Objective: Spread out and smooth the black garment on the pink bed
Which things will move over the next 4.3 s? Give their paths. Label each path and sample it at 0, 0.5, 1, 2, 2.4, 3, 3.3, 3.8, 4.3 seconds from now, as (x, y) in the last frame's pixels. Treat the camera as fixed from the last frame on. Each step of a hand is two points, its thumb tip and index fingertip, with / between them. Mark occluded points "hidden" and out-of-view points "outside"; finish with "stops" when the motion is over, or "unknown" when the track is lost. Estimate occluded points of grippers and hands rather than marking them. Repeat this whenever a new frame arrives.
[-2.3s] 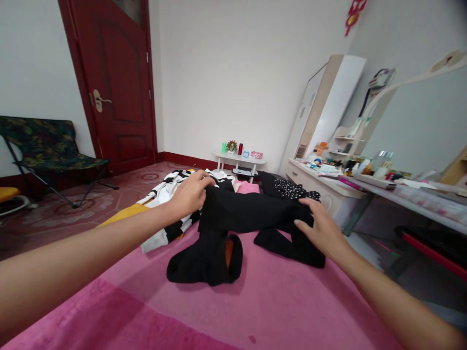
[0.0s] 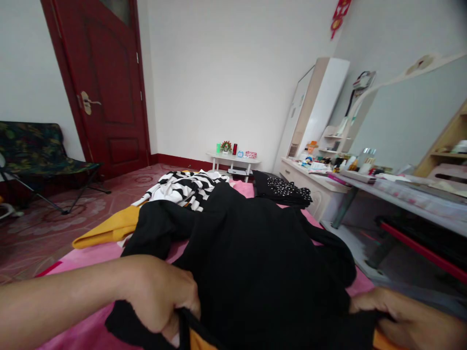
black long-sleeved top with orange lining: (255, 262) (252, 259) (248, 255) (247, 282) (244, 283) (247, 274) (242, 282) (240, 268) (243, 270)
left hand: outside (227, 197)/(229, 194) (225, 203)/(218, 190) (201, 255)/(222, 249) (192, 235)/(209, 231) (184, 232)/(192, 220) unknown

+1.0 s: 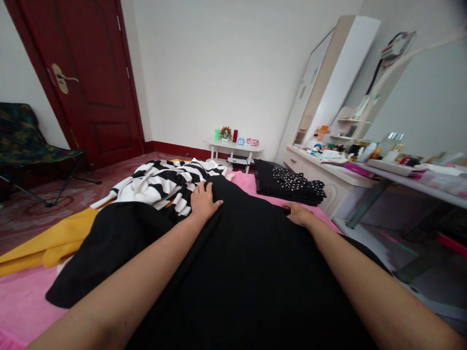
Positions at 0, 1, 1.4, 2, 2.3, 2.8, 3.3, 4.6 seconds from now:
black long-sleeved top with orange lining: (248, 267) (247, 341) (243, 338) outside (239, 330) (236, 305) (241, 314) (249, 274)
left hand: (221, 201)/(212, 184) (174, 295)/(208, 285) (165, 257)/(191, 250) (89, 317)/(137, 261) unknown
right hand: (282, 219)/(282, 210) (369, 342)/(321, 286) (365, 335)/(313, 297) (430, 286)/(457, 316) (417, 307)/(404, 297) (310, 267)/(303, 241) outside/(355, 316) (300, 298)/(280, 281)

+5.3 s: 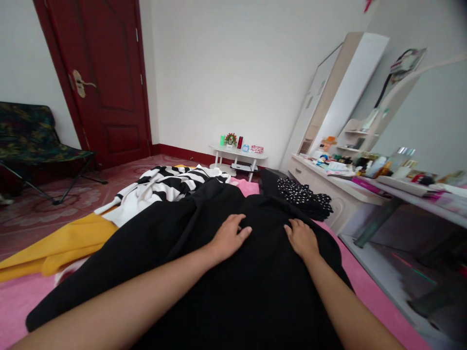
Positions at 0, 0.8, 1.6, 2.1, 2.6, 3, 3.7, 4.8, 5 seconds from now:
black long-sleeved top with orange lining: (248, 267) (255, 263) (254, 279) (234, 306) (208, 320) (211, 314) (247, 344) (264, 318) (270, 294)
left hand: (250, 227)/(246, 214) (236, 191)/(234, 182) (256, 220)/(247, 208) (249, 244)/(240, 226) (181, 235)/(186, 219) (147, 231)/(150, 219) (225, 337)/(244, 345) outside outside
right hand: (288, 224)/(289, 220) (292, 222)/(309, 207) (276, 224)/(281, 217) (259, 239)/(263, 228) (261, 240)/(261, 232) (263, 240)/(261, 233) (357, 246)/(363, 231) (267, 186)/(274, 188) (274, 207)/(280, 205)

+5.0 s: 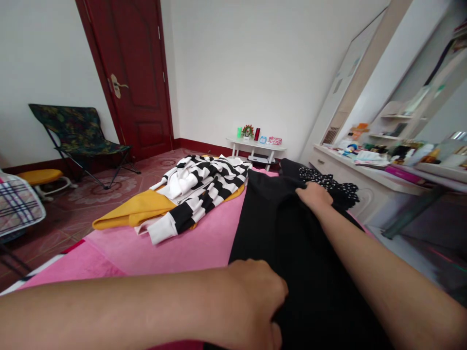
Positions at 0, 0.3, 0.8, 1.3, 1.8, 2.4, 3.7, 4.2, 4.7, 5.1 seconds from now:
black long-sleeved top with orange lining: (296, 258) (292, 238) (287, 236) (283, 233) (282, 288) (303, 306) (301, 290) (306, 278) (306, 283) (307, 289)
left hand: (273, 334)/(267, 329) (301, 282)/(283, 281) (273, 235)/(269, 218) (272, 233)/(267, 217) (274, 237)/(269, 220) (289, 284)/(275, 269) unknown
right hand: (297, 192)/(302, 191) (287, 196)/(283, 187) (273, 189)/(275, 189) (267, 185)/(266, 181) (255, 196)/(260, 189) (283, 222)/(271, 213) (294, 228)/(293, 219) (391, 197)/(389, 198) unknown

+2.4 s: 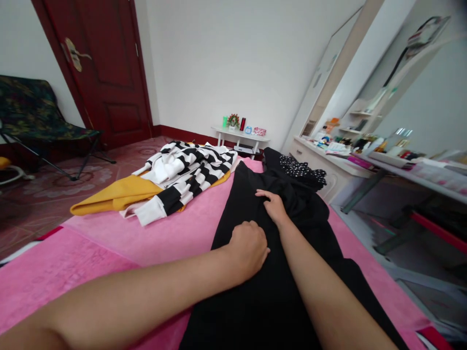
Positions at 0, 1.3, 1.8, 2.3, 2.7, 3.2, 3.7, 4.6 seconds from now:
black long-sleeved top with orange lining: (277, 262) (276, 252) (281, 246) (281, 248) (281, 250) (281, 248) (285, 250) (282, 264)
right hand: (264, 201)/(254, 194) (273, 204)/(273, 198) (347, 176)/(345, 178) unknown

